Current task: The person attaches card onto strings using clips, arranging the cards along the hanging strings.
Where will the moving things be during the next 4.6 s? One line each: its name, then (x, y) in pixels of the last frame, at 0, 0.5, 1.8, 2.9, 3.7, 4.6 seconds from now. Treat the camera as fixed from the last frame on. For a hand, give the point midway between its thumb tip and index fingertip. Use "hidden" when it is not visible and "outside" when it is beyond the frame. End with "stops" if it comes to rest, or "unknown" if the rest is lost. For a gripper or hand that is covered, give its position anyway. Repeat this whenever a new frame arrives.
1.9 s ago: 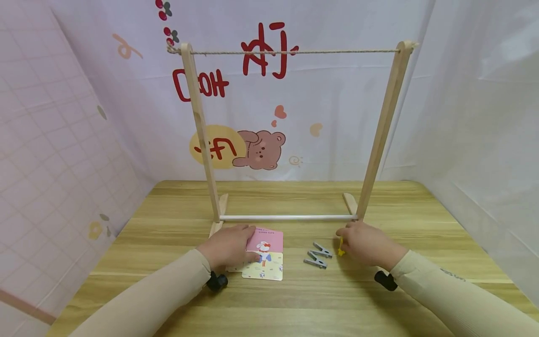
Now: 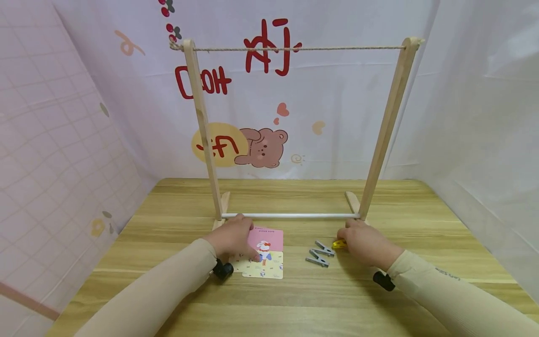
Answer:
pink and yellow cartoon card: (264, 253) (265, 251) (265, 258) (266, 238) (262, 217) (260, 204)
yellow clothespin: (339, 244) (336, 243) (336, 243) (332, 234) (324, 222) (312, 208)
left hand: (258, 247) (258, 246) (256, 249) (262, 234) (260, 214) (255, 202)
right hand: (343, 245) (342, 243) (342, 246) (338, 239) (328, 229) (314, 213)

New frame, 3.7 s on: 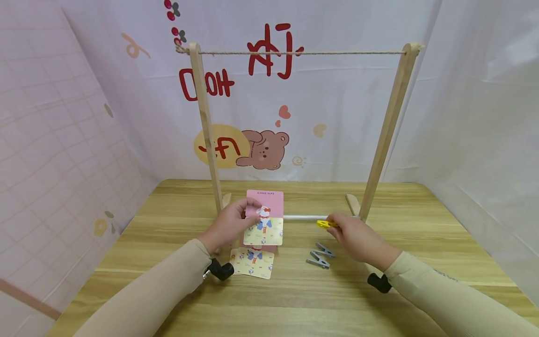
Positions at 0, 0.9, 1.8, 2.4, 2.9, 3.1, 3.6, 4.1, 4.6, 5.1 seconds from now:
pink and yellow cartoon card: (264, 218) (262, 205) (257, 193) (253, 175) (251, 162) (249, 158) (247, 145) (244, 130) (244, 113) (241, 105)
yellow clothespin: (325, 224) (313, 209) (307, 194) (296, 178) (288, 165) (284, 160) (279, 143) (273, 120) (270, 96) (265, 74)
left hand: (261, 215) (257, 203) (253, 192) (248, 173) (246, 159) (245, 153) (242, 141) (239, 123) (238, 108) (236, 95)
right hand: (329, 231) (315, 214) (307, 196) (296, 181) (289, 168) (286, 163) (282, 147) (276, 123) (275, 96) (270, 74)

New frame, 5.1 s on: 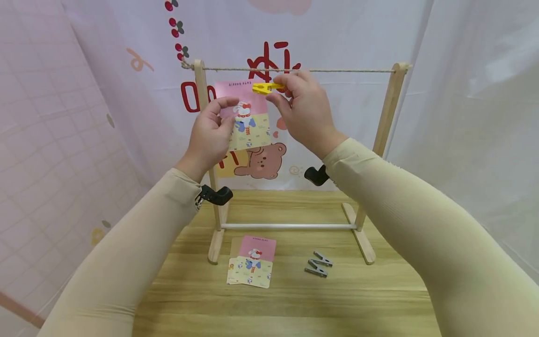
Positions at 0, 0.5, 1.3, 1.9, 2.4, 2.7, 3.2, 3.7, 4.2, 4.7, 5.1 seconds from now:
pink and yellow cartoon card: (243, 116) (240, 110) (239, 104) (240, 102) (241, 102) (242, 101) (242, 101) (244, 102) stops
yellow clothespin: (266, 88) (262, 72) (254, 62) (251, 63) (251, 64) stops
left hand: (238, 107) (233, 100) (233, 95) (232, 95) (233, 94) (233, 94) (234, 94) (235, 94) (237, 95) stops
right hand: (271, 88) (266, 70) (260, 54) (258, 55) (258, 56) (260, 57) (260, 59) (261, 58) (260, 59) (255, 58) (255, 52)

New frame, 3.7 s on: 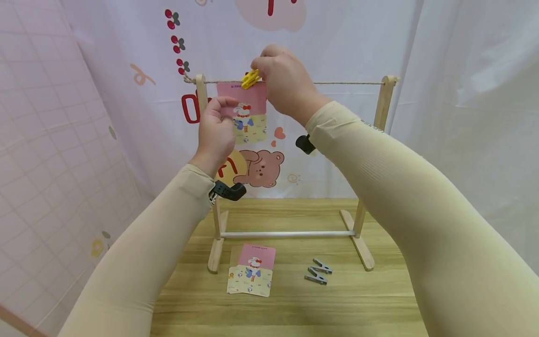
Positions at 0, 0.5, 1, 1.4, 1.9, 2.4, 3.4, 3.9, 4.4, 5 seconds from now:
left hand: (234, 105) (236, 106) (238, 106) (240, 107) (241, 107) (240, 111) (238, 129) (244, 154) (258, 191) (264, 229)
right hand: (258, 72) (257, 72) (253, 71) (252, 66) (258, 71) (272, 101) (279, 130) (289, 144) (300, 178) (309, 213)

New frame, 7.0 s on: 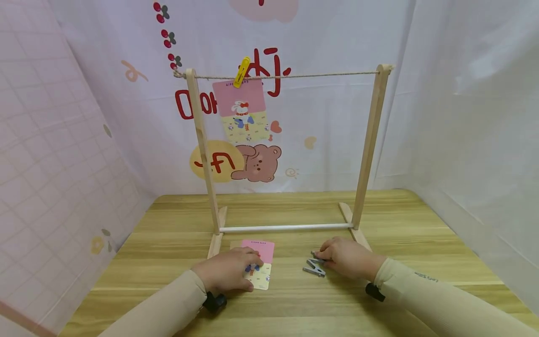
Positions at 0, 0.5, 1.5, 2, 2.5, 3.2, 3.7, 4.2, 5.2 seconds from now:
pink and yellow cartoon card: (255, 265) (255, 268) (258, 276) (257, 274) (257, 273) (260, 263) (262, 258) (262, 249) (269, 221)
gray clothespin: (318, 256) (320, 257) (322, 257) (322, 257) (323, 257) (322, 255) (324, 253) (324, 252) (323, 236)
left hand: (259, 281) (259, 279) (260, 265) (259, 265) (261, 261) (262, 257) (263, 251) (262, 243) (266, 217)
right hand: (320, 262) (320, 262) (319, 261) (320, 261) (320, 261) (320, 258) (322, 256) (322, 255) (320, 240)

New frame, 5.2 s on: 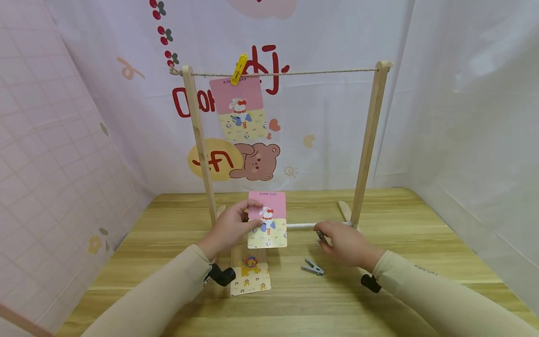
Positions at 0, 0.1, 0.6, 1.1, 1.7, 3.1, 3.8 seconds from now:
pink and yellow cartoon card: (267, 220) (268, 217) (269, 206) (269, 197) (271, 191) (277, 170) (277, 159)
gray clothespin: (321, 235) (321, 234) (320, 222) (318, 212) (317, 201) (314, 173) (314, 159)
left hand: (264, 216) (264, 213) (265, 202) (264, 194) (266, 187) (271, 166) (272, 155)
right hand: (319, 239) (319, 238) (318, 226) (318, 215) (316, 203) (317, 173) (320, 158)

